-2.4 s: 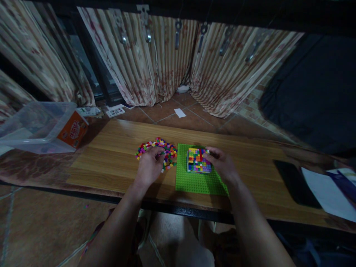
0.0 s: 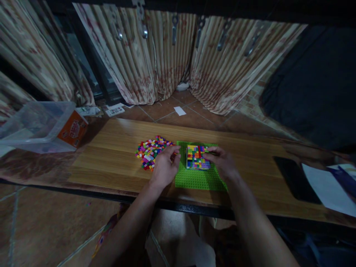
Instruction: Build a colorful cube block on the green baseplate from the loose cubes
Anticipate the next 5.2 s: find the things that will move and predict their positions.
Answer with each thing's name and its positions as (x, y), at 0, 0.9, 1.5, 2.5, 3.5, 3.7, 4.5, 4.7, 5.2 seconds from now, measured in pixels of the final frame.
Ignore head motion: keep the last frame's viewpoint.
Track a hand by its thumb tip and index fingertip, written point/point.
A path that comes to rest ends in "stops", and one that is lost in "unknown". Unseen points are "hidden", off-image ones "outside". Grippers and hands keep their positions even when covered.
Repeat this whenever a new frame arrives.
small magenta brick: hidden hidden hidden (141, 161) (143, 160) (144, 160) (145, 158) (146, 157) (142, 152)
left hand: (179, 156)/(182, 148) (147, 146)/(148, 140) (134, 159)/(140, 157) (143, 166)/(148, 164) (142, 164)/(145, 163) (142, 163)/(147, 162) (144, 161)/(150, 160) (144, 161)/(149, 160) (142, 155)/(147, 152)
right hand: (203, 154)/(207, 151) (216, 143)/(218, 144) (165, 169)/(160, 165) (152, 165)/(150, 162) (156, 163)/(156, 164) (157, 164)/(155, 162) (155, 163)/(152, 159) (155, 164)/(152, 161) (158, 156)/(152, 152)

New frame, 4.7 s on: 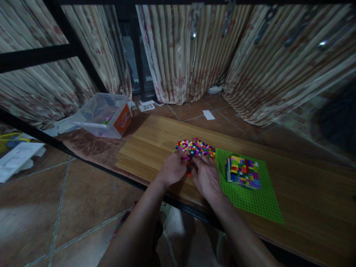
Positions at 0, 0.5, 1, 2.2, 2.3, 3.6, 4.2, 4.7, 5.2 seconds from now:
small magenta brick: (185, 157) (183, 152) (208, 153) (227, 161) (226, 161) (255, 176) (262, 168) (261, 170) (258, 169)
left hand: (184, 161)/(188, 161) (184, 155)/(188, 152) (207, 156)/(208, 150) (225, 164)/(227, 161) (224, 164)/(226, 160) (255, 175)/(249, 176) (236, 167)/(237, 165) (235, 168)/(235, 161) (234, 171)/(231, 160)
right hand: (193, 166)/(189, 163) (203, 160)/(195, 154) (266, 166)/(265, 167) (264, 168)/(257, 167) (266, 166)/(259, 166) (255, 177)/(245, 173) (263, 169)/(258, 171) (261, 168)/(254, 170) (256, 167)/(255, 170)

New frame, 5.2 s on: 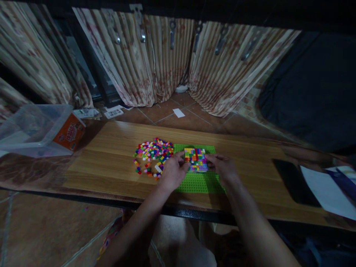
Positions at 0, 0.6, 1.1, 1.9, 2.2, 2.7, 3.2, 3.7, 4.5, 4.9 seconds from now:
small green brick: hidden hidden hidden hidden hidden hidden (182, 156) (204, 154) (202, 158) (201, 158)
left hand: (188, 164)/(187, 155) (143, 168)/(146, 166) (144, 166)/(149, 164) (142, 159)/(147, 155) (151, 161)/(154, 157) (149, 160)/(153, 159) (181, 159)/(182, 158) (195, 162)/(194, 157) (208, 182)/(202, 160) (208, 183)/(203, 162)
right hand: (204, 156)/(206, 159) (212, 154)/(212, 155) (207, 155)/(207, 155) (207, 155)/(206, 156) (206, 155)/(205, 156) (206, 153)/(205, 155) (196, 158)/(193, 153) (206, 156)/(203, 155) stops

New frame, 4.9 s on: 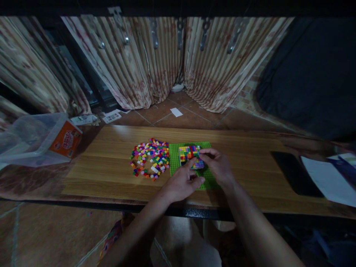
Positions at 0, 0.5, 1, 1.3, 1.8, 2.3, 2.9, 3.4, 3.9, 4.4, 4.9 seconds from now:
small dark green brick: hidden hidden hidden hidden (167, 159) (186, 161) (195, 154) (194, 155) hidden hidden hidden
small white brick: hidden hidden hidden hidden hidden (183, 161) (175, 159) (174, 159) (174, 161) (176, 160) hidden
left hand: (204, 180)/(200, 159) (205, 180)/(200, 160) (157, 158)/(161, 158) (150, 162)/(152, 161) (166, 161)/(167, 160) (184, 166)/(184, 166) (175, 161)/(175, 162) (174, 161)/(175, 162) (174, 162)/(175, 163) (175, 163)/(177, 163) (155, 159)/(157, 159)
right hand: (199, 154)/(199, 153) (200, 154)/(198, 154) (205, 151)/(204, 151) (203, 151)/(202, 151) (190, 156)/(188, 154) (189, 161)/(188, 159) (197, 157)/(193, 156) (196, 156)/(195, 156) (195, 152)/(198, 149) stops

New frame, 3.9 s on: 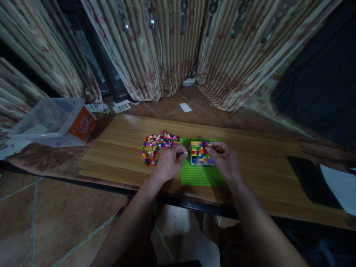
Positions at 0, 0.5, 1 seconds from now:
left hand: (186, 155)/(187, 156) (187, 156)/(188, 157) (165, 151)/(167, 151)

